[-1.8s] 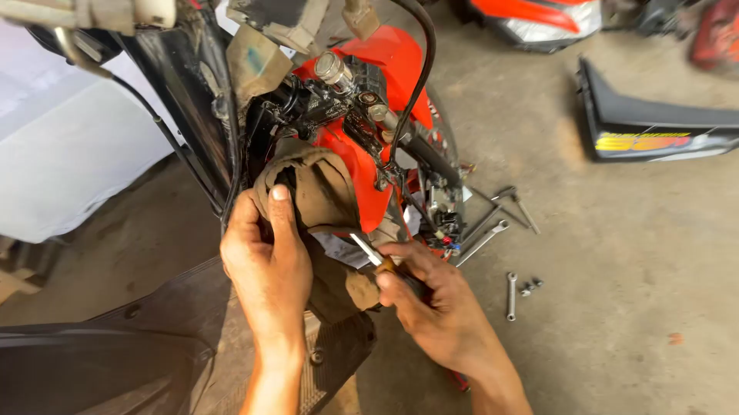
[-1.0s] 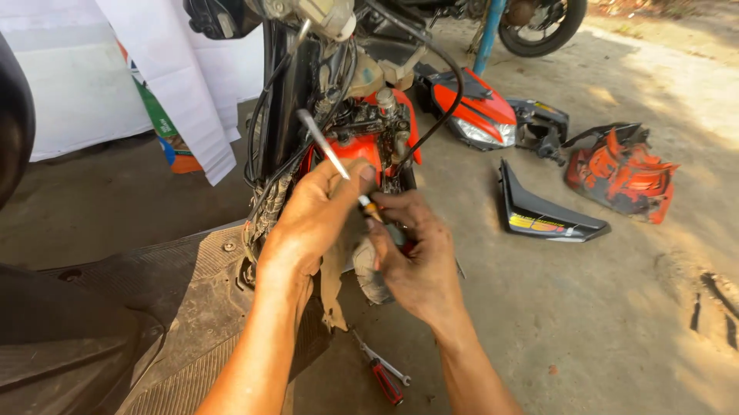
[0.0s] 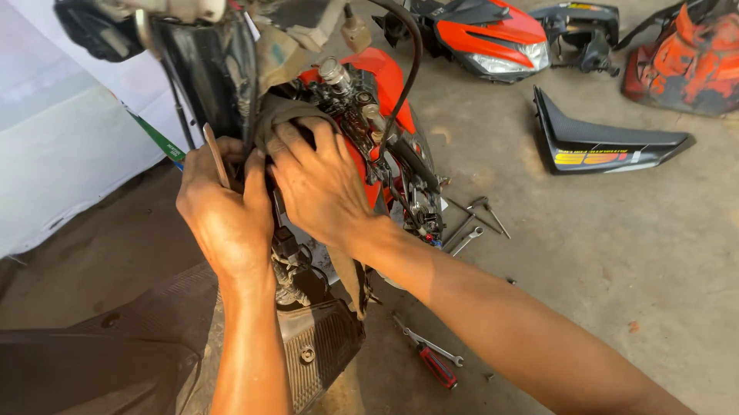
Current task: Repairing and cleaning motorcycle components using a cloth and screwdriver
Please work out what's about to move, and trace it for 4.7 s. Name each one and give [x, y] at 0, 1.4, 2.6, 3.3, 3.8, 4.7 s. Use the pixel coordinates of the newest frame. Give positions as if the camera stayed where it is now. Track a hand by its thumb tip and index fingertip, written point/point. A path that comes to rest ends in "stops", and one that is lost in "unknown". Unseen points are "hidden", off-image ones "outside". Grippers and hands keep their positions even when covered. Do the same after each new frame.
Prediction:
dirty brown cloth: [294, 133] [318, 123] [368, 201] [383, 186] [384, 202] [397, 174]
flathead screwdriver with amber handle: [226, 190] [242, 191] [298, 189] [321, 187] [309, 197] [341, 161]
left hand: [263, 155]/[245, 150] [263, 157]/[256, 152] [324, 160]/[322, 171] [353, 182]/[339, 184] [330, 159]/[331, 166] [363, 125]/[368, 124]
right hand: [275, 160]/[267, 140] [307, 147]/[302, 127] [354, 173]/[354, 179] [388, 151]/[388, 133] [391, 168]/[376, 154] [426, 122]/[422, 124]

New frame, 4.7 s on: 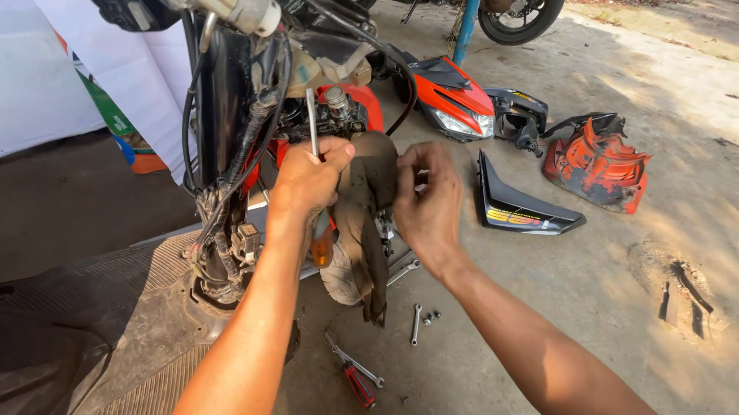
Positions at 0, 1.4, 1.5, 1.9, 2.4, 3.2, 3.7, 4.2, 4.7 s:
dirty brown cloth: [367, 202] [360, 187] [358, 185] [355, 180] [352, 171] [351, 168] [357, 168] [356, 171] [354, 182]
flathead screwdriver with amber handle: [318, 179] [362, 244] [362, 246] [364, 250] hidden hidden hidden hidden [358, 255]
left hand: [345, 152]/[349, 151] [349, 204]/[344, 162] [355, 209]/[345, 167] [356, 201]/[346, 170] [343, 191]/[340, 160] [343, 186]/[342, 157] [344, 183]/[345, 156] [344, 181]/[350, 157] [352, 201]/[353, 190]
right hand: [405, 163]/[403, 164] [355, 247]/[358, 211] [343, 253]/[357, 208] [358, 258]/[362, 208] [332, 257]/[340, 226] [316, 256]/[327, 247] [322, 256]/[330, 241] [325, 242]/[327, 242] [350, 260]/[353, 220]

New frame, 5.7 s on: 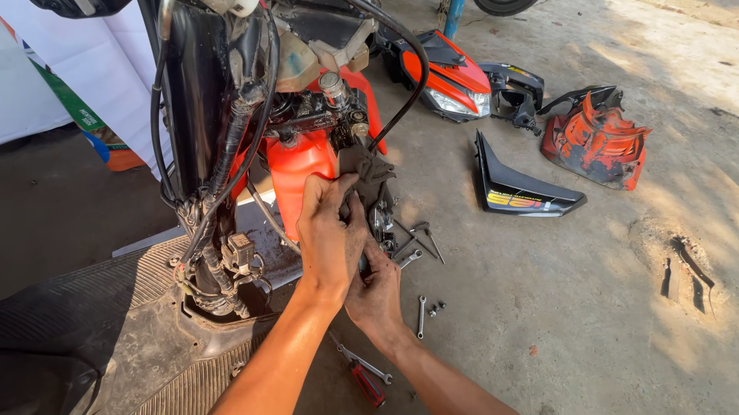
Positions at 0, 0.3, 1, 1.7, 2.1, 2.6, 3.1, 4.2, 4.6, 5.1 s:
dirty brown cloth: [366, 178] [366, 174] [370, 173] [369, 174] [374, 172] [350, 201] [365, 205] [375, 171] [379, 170] [377, 163]
flathead screwdriver with amber handle: [363, 261] [360, 261] [363, 260] [363, 245] [372, 241] [385, 238] [374, 238] hidden hidden hidden
left hand: [354, 200]/[357, 178] [358, 191]/[367, 171] [362, 192]/[368, 173] [355, 174]/[360, 151] [363, 179]/[360, 136] [332, 154]/[324, 125] [359, 176]/[365, 166] [363, 180]/[382, 157] [365, 164]/[367, 148] [373, 165]/[357, 148]
right hand: [342, 265]/[348, 231] [340, 245]/[331, 235] [343, 246]/[336, 232] [346, 234]/[337, 215] [371, 252]/[373, 209] [378, 254]/[383, 217] [369, 257]/[375, 226] [378, 243]/[388, 185] [369, 242]/[388, 176] [381, 225]/[391, 178]

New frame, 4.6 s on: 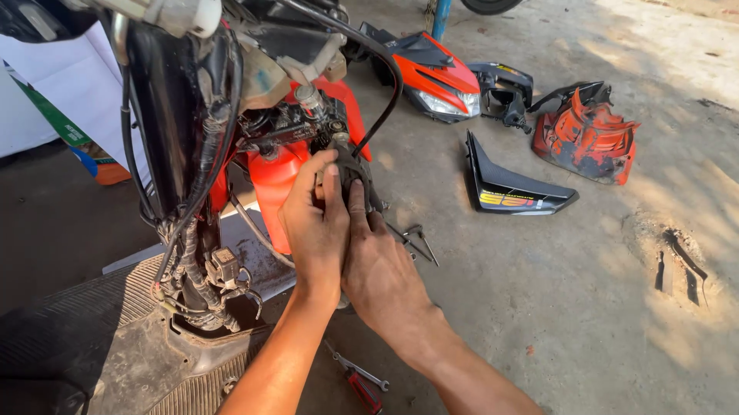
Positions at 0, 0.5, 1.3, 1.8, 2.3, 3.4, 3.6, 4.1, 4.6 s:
dirty brown cloth: [351, 180] [349, 173] [347, 180] [347, 177] [348, 171] [343, 168] stops
left hand: [335, 175]/[337, 159] [345, 175]/[328, 159] [336, 177]/[345, 196] [337, 173]/[347, 185] [341, 165]/[344, 193] [335, 172]/[347, 171] [340, 177]/[343, 181] [346, 176]/[348, 174] [334, 166]/[332, 195]
right hand: [345, 253]/[362, 185] [356, 236]/[365, 187] [351, 241]/[357, 196] [348, 243]/[357, 194] [344, 234]/[334, 212] [339, 242]/[351, 190] [342, 250]/[352, 186] [330, 237]/[334, 193] [324, 240]/[341, 185]

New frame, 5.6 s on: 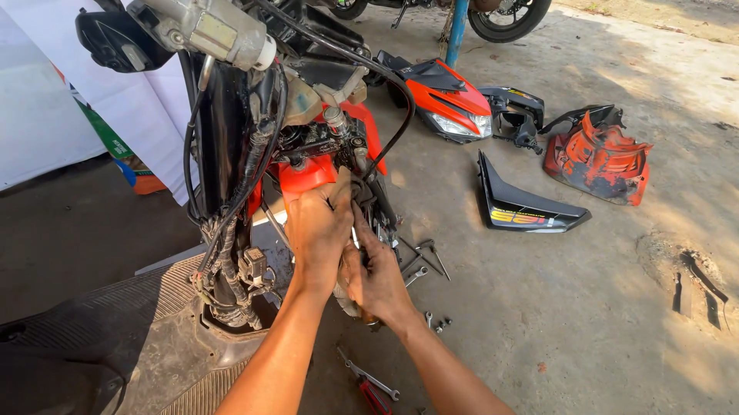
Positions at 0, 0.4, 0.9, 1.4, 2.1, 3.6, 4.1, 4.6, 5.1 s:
dirty brown cloth: [346, 196] [348, 191] [364, 220] [352, 237] [357, 211] [368, 202] [372, 200] [368, 201] [363, 203]
flathead screwdriver with amber handle: [357, 246] [358, 242] [378, 252] [371, 258] [367, 254] [380, 241] hidden hidden hidden
left hand: [349, 192]/[347, 213] [353, 185]/[347, 189] [372, 215]/[368, 172] [349, 182]/[351, 195] [361, 204]/[348, 206] [364, 198]/[359, 184] [370, 203]/[366, 189] [363, 214]/[364, 191] [362, 216]/[361, 197]
right hand: [348, 245]/[351, 218] [347, 266]/[368, 234] [372, 262]/[388, 205] [372, 259]/[354, 245] [359, 254]/[357, 239] [361, 261]/[367, 214] [362, 267]/[367, 222] [351, 264]/[360, 225] [355, 268]/[359, 225]

